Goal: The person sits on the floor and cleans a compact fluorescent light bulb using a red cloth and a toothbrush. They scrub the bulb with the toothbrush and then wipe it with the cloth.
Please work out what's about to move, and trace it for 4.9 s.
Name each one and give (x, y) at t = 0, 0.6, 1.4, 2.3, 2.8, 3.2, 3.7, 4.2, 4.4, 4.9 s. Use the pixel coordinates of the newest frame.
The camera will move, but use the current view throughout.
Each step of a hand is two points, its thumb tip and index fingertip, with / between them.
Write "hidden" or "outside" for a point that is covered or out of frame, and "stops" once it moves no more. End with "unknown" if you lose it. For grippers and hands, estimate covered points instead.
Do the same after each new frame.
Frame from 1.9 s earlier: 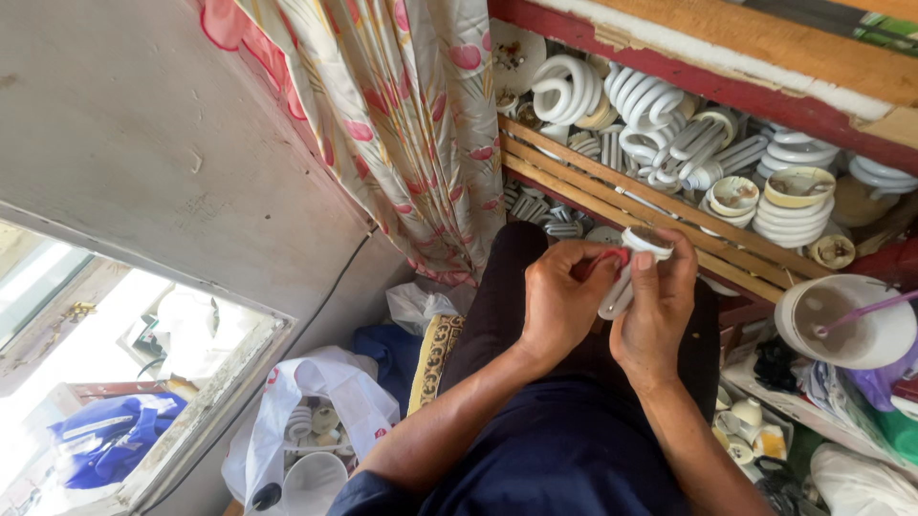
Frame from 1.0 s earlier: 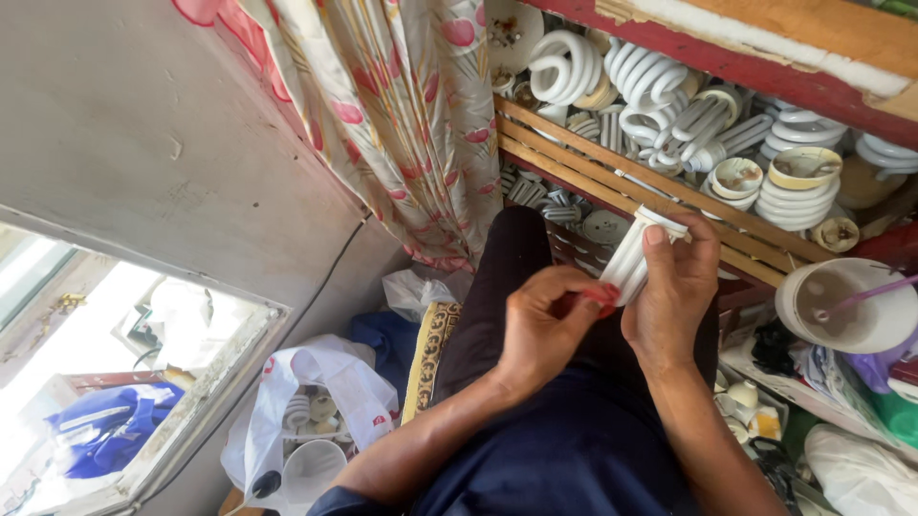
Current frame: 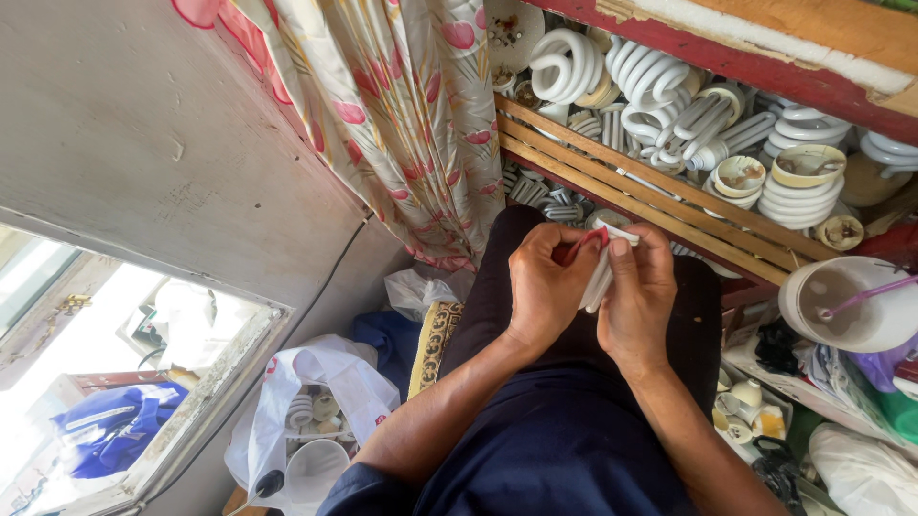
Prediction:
white U-tube fluorescent bulb: (604, 265) (624, 251) (619, 260) (630, 263) (607, 267) (639, 258) (708, 211) (763, 129) (760, 135) (747, 136)
red cloth: (588, 242) (578, 292) (594, 293) (605, 301) (586, 272) (603, 283) (646, 200) (702, 159) (696, 155) (695, 145)
left hand: (593, 244)/(589, 240) (579, 291)/(580, 282) (597, 295)/(601, 288) (608, 304)/(605, 301) (591, 270)/(592, 276) (605, 266)/(611, 273) (648, 190)/(657, 200) (703, 147)/(704, 164) (698, 143)/(702, 158) (695, 138)/(703, 149)
right hand: (620, 237)/(629, 230) (648, 223)/(662, 220) (658, 228)/(645, 214) (668, 227)/(656, 216) (636, 238)/(629, 223) (678, 228)/(675, 213) (740, 197)/(791, 174) (749, 135)/(793, 109) (736, 123)/(774, 104) (738, 143)/(757, 123)

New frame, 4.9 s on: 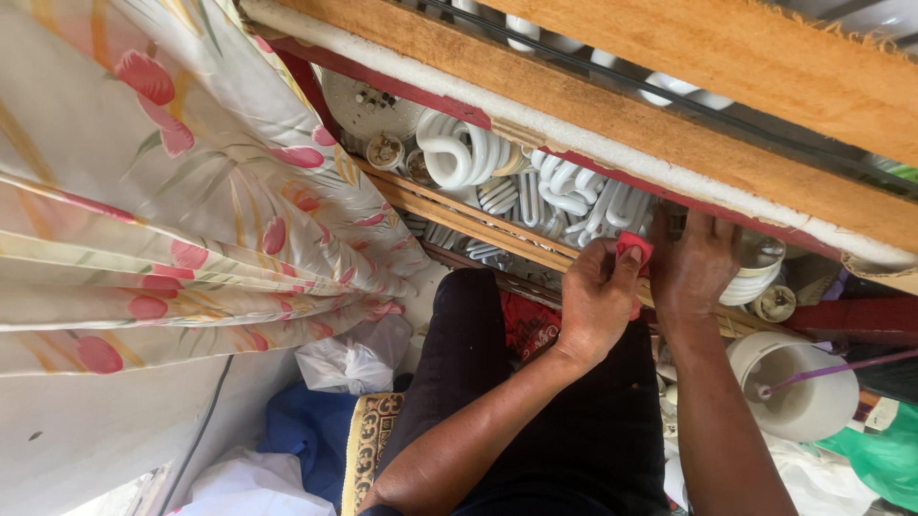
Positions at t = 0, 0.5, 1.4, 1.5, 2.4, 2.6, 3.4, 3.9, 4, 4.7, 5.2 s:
white U-tube fluorescent bulb: (687, 218) (680, 221) (700, 197) stops
red cloth: (634, 255) (578, 266) (469, 241) (463, 238) (469, 236) (463, 227) (464, 217) (465, 222) stops
white spiral fluorescent bulb: (565, 192) (565, 192) (565, 192) (565, 192) (565, 192) (565, 192) (573, 178) (582, 170) (600, 171) stops
left hand: (634, 248)/(643, 259) (586, 254)/(597, 259) (495, 240)/(503, 243) (493, 238)/(501, 241) (496, 230)/(501, 231) (501, 222)/(508, 218) (500, 211)/(509, 212) (494, 217)/(503, 225) (499, 219)/(506, 218) (497, 222)/(506, 227) (488, 218)/(496, 221)
right hand: (671, 210)/(692, 195) (672, 222)/(680, 207) (517, 215)/(531, 222) (512, 216)/(525, 223) (514, 212)/(521, 205) (544, 193)/(578, 188) (537, 147)/(566, 131) (549, 190)/(534, 189) (533, 207)/(532, 204) (529, 215)/(531, 207) (540, 200)/(547, 190)

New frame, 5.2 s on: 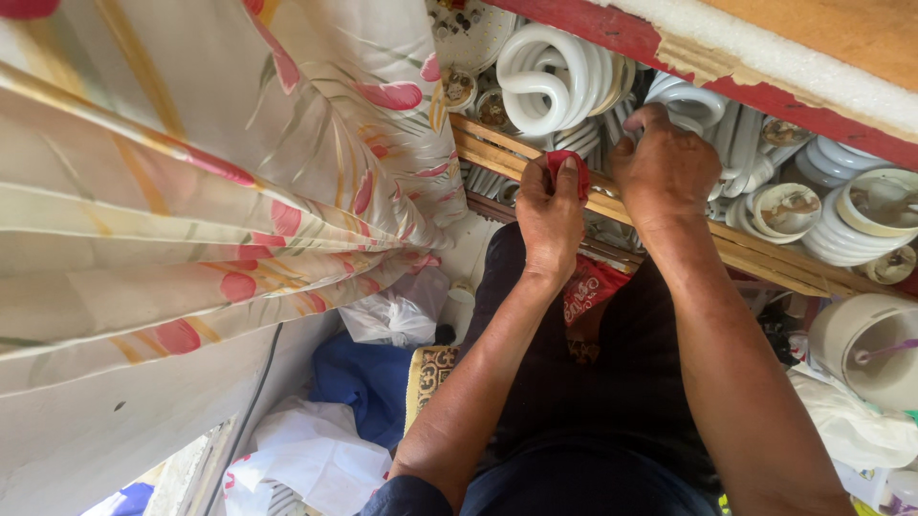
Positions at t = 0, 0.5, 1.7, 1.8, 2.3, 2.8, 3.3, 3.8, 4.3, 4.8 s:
red cloth: (567, 172) (546, 166) (572, 247) (581, 283) (689, 397) (689, 388) stops
white U-tube fluorescent bulb: hidden (650, 140) (677, 210) (697, 243) (819, 378) outside (856, 394) (867, 380) outside outside
purple toothbrush: (892, 348) (892, 348) (892, 348) (892, 348) (892, 348) (892, 348) (879, 280) (802, 298) (837, 318) (765, 318)
left hand: (564, 162)/(572, 166) (554, 151)/(541, 148) (588, 231)/(597, 246) (614, 311)/(620, 312) (722, 509)/(714, 476) outside (857, 380)/(840, 362) (863, 366)/(848, 346) outside outside/(909, 343)
right hand: (624, 141)/(633, 129) (637, 149)/(644, 141) (708, 236)/(706, 224) (733, 269)/(727, 253) (867, 417)/(843, 387) outside outside outside outside outside

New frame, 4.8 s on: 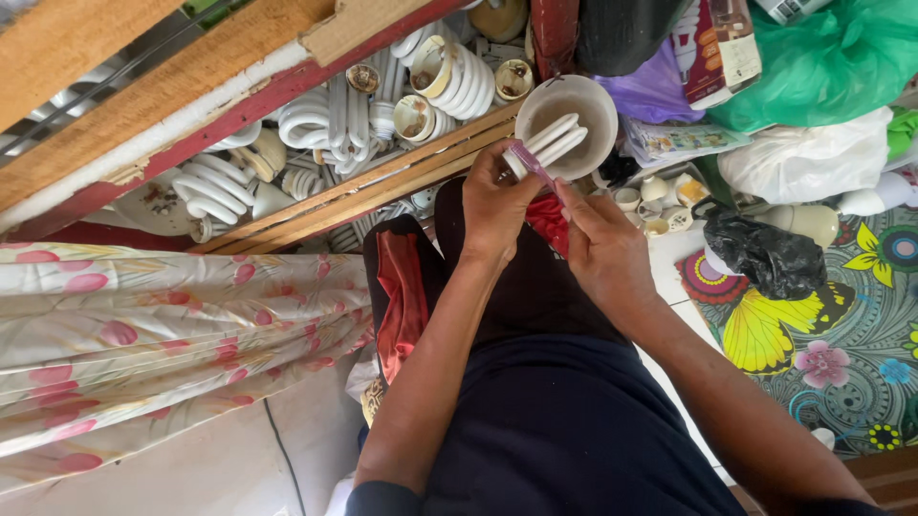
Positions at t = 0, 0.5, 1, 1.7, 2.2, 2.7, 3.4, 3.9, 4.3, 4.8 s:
white U-tube fluorescent bulb: (546, 146) (539, 144) (535, 128) (526, 141) (526, 143) (522, 140) (533, 137) stops
purple toothbrush: (545, 175) (585, 141) (578, 133) (592, 131) (579, 140) (603, 109) (593, 134) (586, 127) (578, 136) (573, 138)
left hand: (547, 172)/(518, 141) (538, 166)/(515, 138) (542, 147)/(519, 123) (530, 168)/(519, 133) (540, 160)/(519, 134) (537, 150)/(520, 131) (541, 157)/(521, 130) (545, 156)/(522, 121) (539, 157)/(523, 124) (533, 155)/(515, 124)
right hand: (571, 210)/(559, 187) (603, 189)/(588, 158) (584, 188)/(562, 157) (595, 190)/(576, 161) (587, 199)/(565, 163) (608, 178)/(596, 143) (593, 179)/(575, 152) (594, 170)/(574, 142) (595, 171)/(566, 145) (589, 180)/(565, 149)

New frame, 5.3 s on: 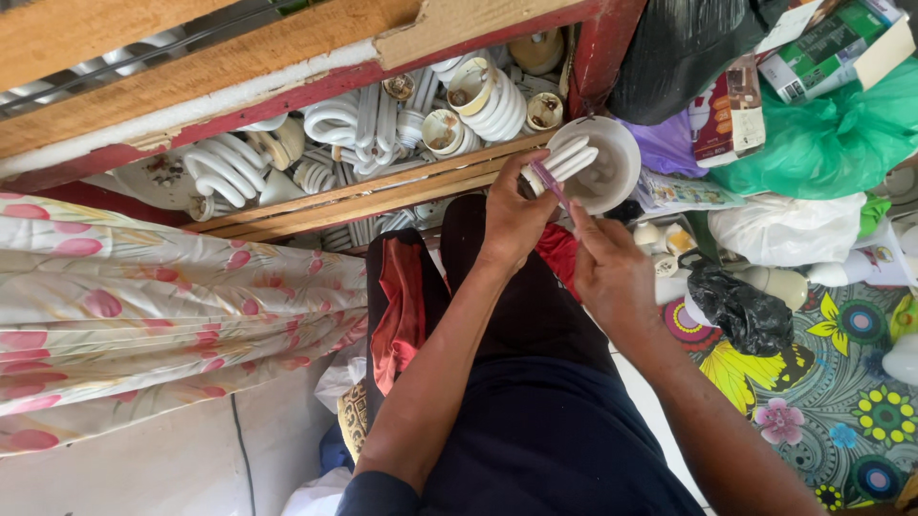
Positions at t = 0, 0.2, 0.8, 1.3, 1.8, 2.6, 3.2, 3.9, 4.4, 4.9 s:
purple toothbrush: (558, 192) (599, 170) (603, 163) (599, 168) (566, 194) (587, 170) (610, 163) (574, 184) (555, 190) (578, 177)
right hand: (585, 232)/(569, 207) (612, 208)/(597, 178) (621, 204)/(611, 180) (623, 206)/(602, 174) (602, 229)/(579, 209) (612, 210)/(596, 179) (629, 201)/(624, 176) (599, 220)/(582, 192) (586, 225)/(568, 204) (602, 213)/(576, 184)

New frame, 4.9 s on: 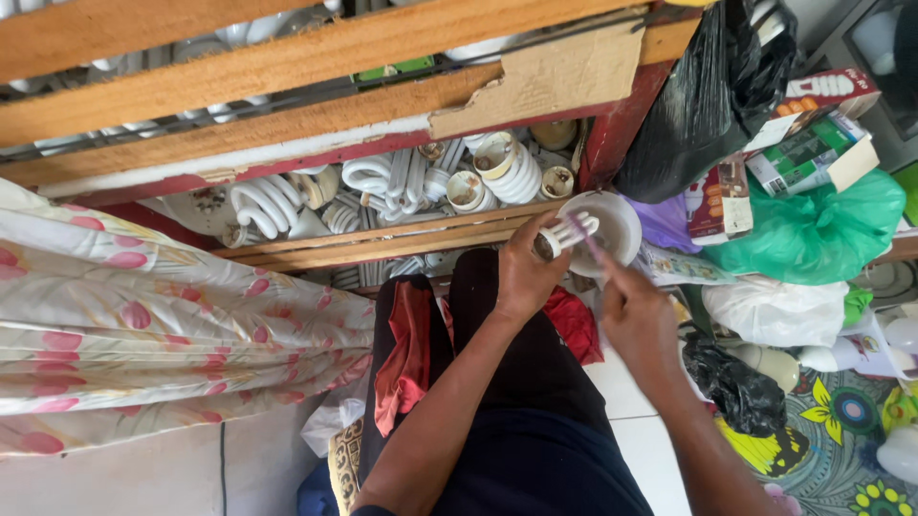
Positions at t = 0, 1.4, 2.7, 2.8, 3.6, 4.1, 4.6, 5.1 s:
purple toothbrush: (590, 244) (602, 241) (596, 245) (604, 228) (601, 228) (616, 241) (597, 263) (608, 232)
left hand: (568, 244)/(556, 208) (581, 253)/(560, 224) (558, 188)/(578, 212) (569, 188)/(589, 216) (569, 188)/(593, 223) (583, 192)/(609, 222) (564, 188)/(596, 221) (579, 185)/(596, 225)
right hand: (609, 277)/(588, 250) (622, 275)/(608, 251) (609, 255)/(607, 245) (620, 238)/(616, 227) (616, 236)/(613, 229) (629, 252)/(628, 244) (612, 275)/(613, 266) (624, 241)/(620, 233)

